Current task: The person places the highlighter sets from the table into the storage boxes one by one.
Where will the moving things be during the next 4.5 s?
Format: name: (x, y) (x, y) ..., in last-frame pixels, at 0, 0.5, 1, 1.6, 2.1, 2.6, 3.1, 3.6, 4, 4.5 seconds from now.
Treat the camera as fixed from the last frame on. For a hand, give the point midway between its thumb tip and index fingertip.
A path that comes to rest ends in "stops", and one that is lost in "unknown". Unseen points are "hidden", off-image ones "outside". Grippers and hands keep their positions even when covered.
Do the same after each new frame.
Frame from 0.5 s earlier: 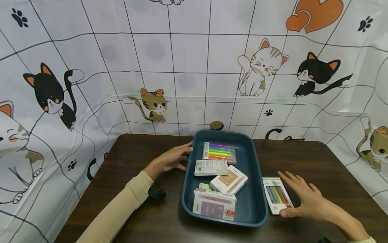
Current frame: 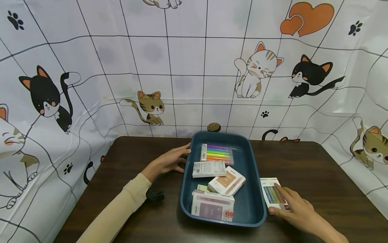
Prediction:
white box of pastel highlighters: (274, 195) (273, 195) (274, 193) (281, 187) (275, 175) (262, 170) (239, 168) (223, 166) (219, 173) (216, 180)
right hand: (270, 195) (263, 197) (268, 196) (277, 189) (271, 178) (257, 172) (237, 172) (222, 171) (217, 178) (219, 177)

